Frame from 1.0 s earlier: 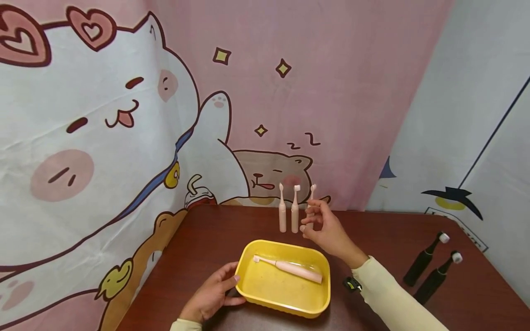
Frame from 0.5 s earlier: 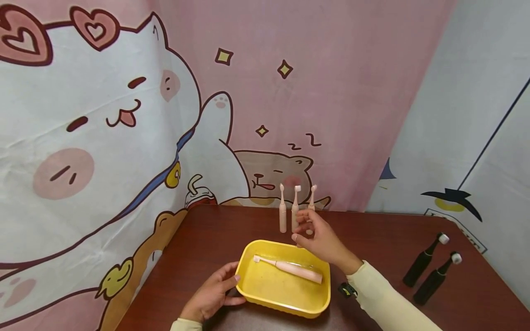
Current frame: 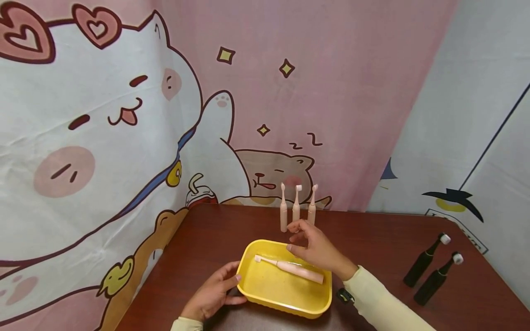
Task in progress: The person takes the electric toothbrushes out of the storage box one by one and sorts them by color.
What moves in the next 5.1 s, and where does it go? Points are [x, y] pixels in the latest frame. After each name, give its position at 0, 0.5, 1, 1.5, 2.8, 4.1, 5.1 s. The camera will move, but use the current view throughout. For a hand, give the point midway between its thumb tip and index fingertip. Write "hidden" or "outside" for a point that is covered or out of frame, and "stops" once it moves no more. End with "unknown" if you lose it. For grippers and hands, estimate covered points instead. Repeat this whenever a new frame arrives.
pink electric toothbrush: [293, 268] [293, 268] [293, 268] [293, 268] [288, 274] [292, 235] [318, 213]
right hand: [292, 240] [290, 251] [290, 259] [291, 270] [290, 277] [297, 235] [325, 214]

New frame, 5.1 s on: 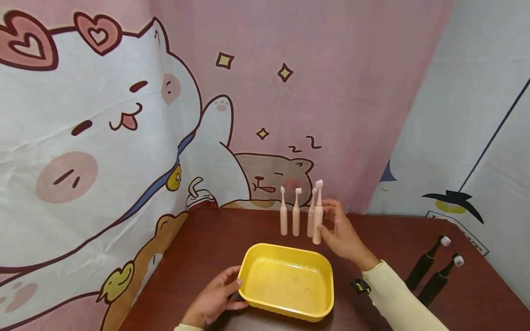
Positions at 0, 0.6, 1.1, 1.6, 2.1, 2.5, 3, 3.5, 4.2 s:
pink electric toothbrush: [318, 216] [327, 211] [328, 211] [326, 212] stops
right hand: [325, 216] [336, 211] [336, 210] [335, 213] stops

